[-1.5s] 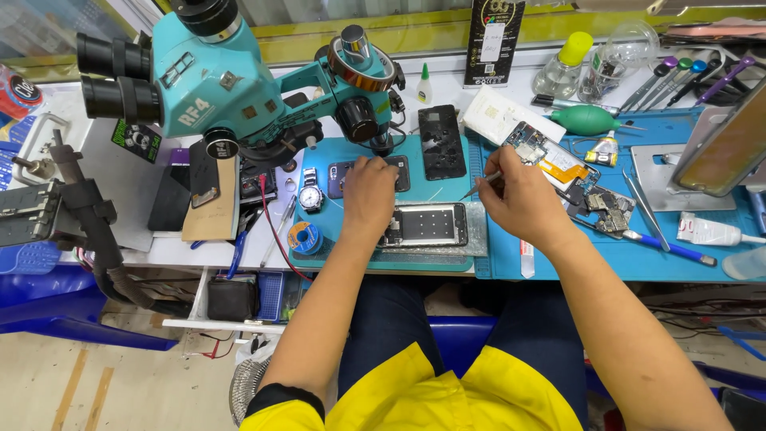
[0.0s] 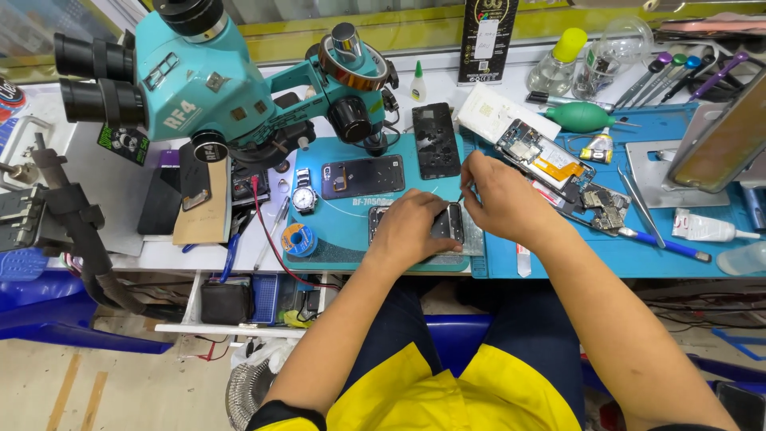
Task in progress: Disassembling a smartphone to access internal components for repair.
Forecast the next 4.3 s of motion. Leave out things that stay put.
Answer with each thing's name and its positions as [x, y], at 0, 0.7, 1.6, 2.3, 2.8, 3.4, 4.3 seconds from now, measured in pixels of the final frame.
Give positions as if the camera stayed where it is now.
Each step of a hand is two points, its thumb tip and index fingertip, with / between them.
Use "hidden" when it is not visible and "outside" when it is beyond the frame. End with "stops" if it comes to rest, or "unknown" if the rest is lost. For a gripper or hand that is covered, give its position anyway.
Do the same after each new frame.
metal precision tweezers: [467, 192] [471, 188] [477, 190] [513, 205] [518, 212] [521, 213] [499, 210]
left hand: [458, 250]/[446, 209] [445, 210]/[446, 208] [449, 210]/[449, 202] [459, 206]/[456, 223] [448, 202]/[448, 204] [450, 212]/[449, 200] [446, 255]/[436, 206]
right hand: [461, 196]/[468, 182] [463, 190]/[476, 178] [475, 188]/[484, 175] [513, 204]/[521, 200] [521, 211]/[531, 209] [527, 212]/[538, 209] [501, 214]/[512, 209]

